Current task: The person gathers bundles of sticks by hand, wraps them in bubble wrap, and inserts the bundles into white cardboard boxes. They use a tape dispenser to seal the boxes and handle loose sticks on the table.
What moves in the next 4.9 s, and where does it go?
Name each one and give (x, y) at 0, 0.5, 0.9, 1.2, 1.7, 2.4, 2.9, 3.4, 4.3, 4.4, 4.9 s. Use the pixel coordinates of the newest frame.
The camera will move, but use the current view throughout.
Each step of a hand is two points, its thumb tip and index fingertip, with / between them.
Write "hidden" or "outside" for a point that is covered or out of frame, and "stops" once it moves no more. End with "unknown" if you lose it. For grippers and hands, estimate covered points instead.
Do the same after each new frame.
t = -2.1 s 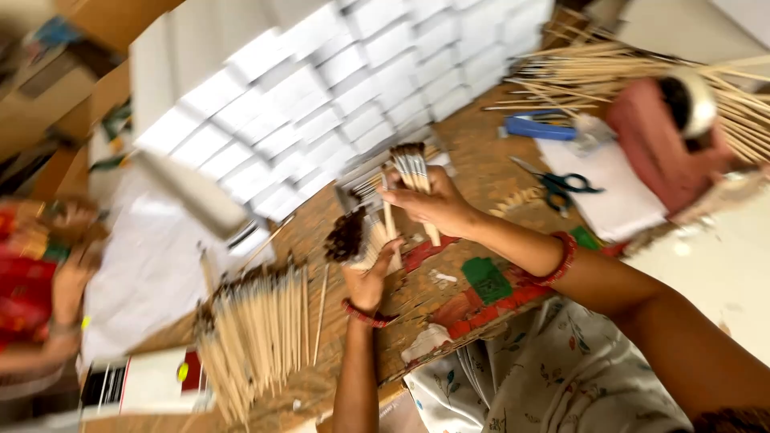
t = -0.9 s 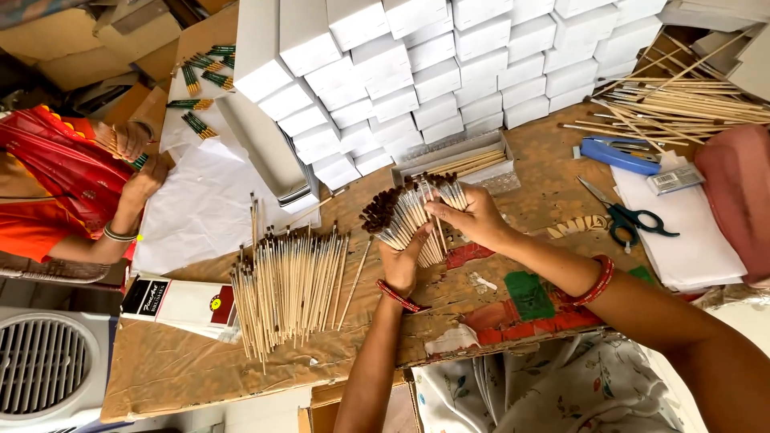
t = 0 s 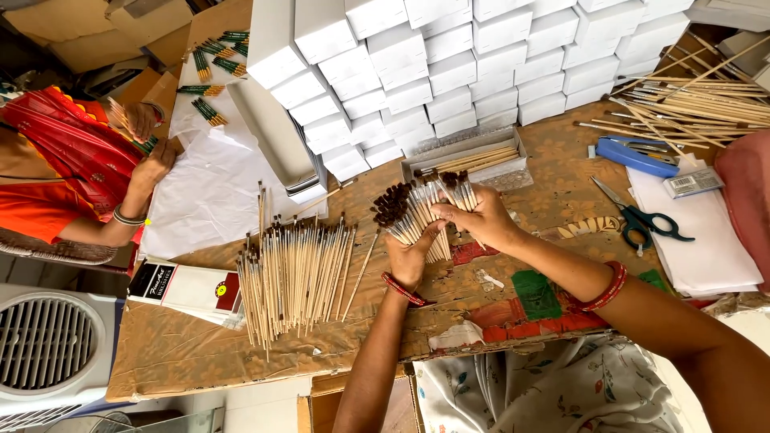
large bundle of wooden paintbrushes: (411, 216) (409, 217) (412, 218) (412, 216) (414, 216) (403, 214) (410, 211) (435, 200) (430, 206) (430, 205) (424, 208)
small bunch of wooden paintbrushes: (461, 198) (466, 195) (467, 194) (474, 194) (475, 194) (472, 188) (440, 165) hidden hidden hidden hidden
left hand: (439, 224)/(436, 213) (440, 224)/(436, 211) (440, 224)/(434, 207) (439, 224)/(438, 215) (439, 223)/(438, 211) (420, 214)/(418, 202) (433, 218)/(429, 200) (459, 210)/(457, 195) (456, 211)/(454, 201) stops
right hand: (440, 210)/(440, 206) (444, 204)/(441, 185) (444, 205)/(439, 184) (449, 203)/(446, 188) (450, 203)/(447, 189) (442, 208)/(440, 198) (458, 178)/(451, 164) (457, 184)/(447, 172) (459, 190)/(452, 182) (458, 188)/(451, 182) (463, 182)/(456, 180)

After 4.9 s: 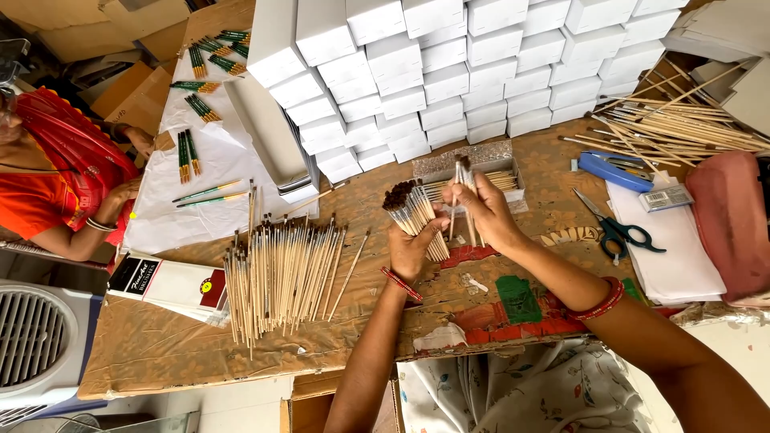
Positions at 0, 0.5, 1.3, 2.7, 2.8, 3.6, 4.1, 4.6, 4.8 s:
left hand: (443, 222)/(439, 211) (438, 219)/(436, 209) (435, 217)/(434, 210) (433, 215)/(431, 208) stops
right hand: (455, 193)/(448, 190) (447, 208)/(441, 197) (455, 194)/(446, 182) (447, 196)/(441, 192) (460, 191)/(448, 187) (443, 203)/(434, 182) (415, 204)/(411, 197) stops

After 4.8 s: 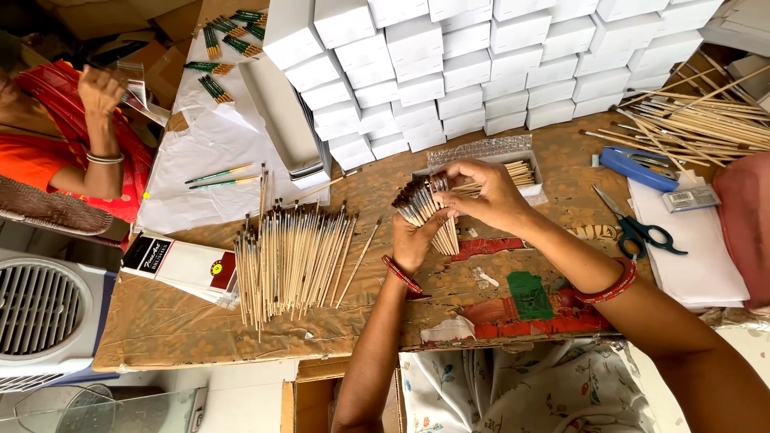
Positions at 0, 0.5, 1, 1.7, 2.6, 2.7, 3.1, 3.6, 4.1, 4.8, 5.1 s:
small bunch of wooden paintbrushes: hidden hidden (517, 116) (472, 177) (556, 152) (655, 129) (519, 150) (491, 187) (487, 188) (484, 191) (475, 191)
right hand: (440, 198)/(438, 188) (445, 196)/(443, 190) (537, 105)/(540, 92) (451, 190)/(445, 172) (528, 153)/(528, 145) (594, 121)/(595, 113) (483, 155)/(475, 144) (482, 176)/(469, 171) (469, 187)/(461, 176) (470, 182)/(461, 175) (452, 203)/(447, 192)

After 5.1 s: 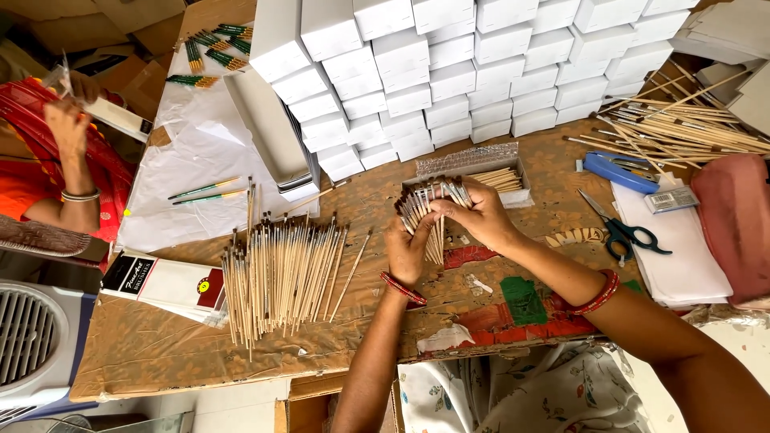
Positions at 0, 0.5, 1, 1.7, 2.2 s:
small bunch of wooden paintbrushes: (458, 196) (464, 192) (582, 132) (450, 199) (489, 197)
left hand: (431, 214)/(428, 208) (430, 215)/(431, 205) (427, 212)/(429, 196) (423, 216)/(418, 200) (412, 208)/(419, 196)
right hand: (437, 209)/(432, 198) (449, 191)/(439, 175) (543, 125)/(548, 128) (435, 200)/(426, 192) (468, 189)/(474, 159)

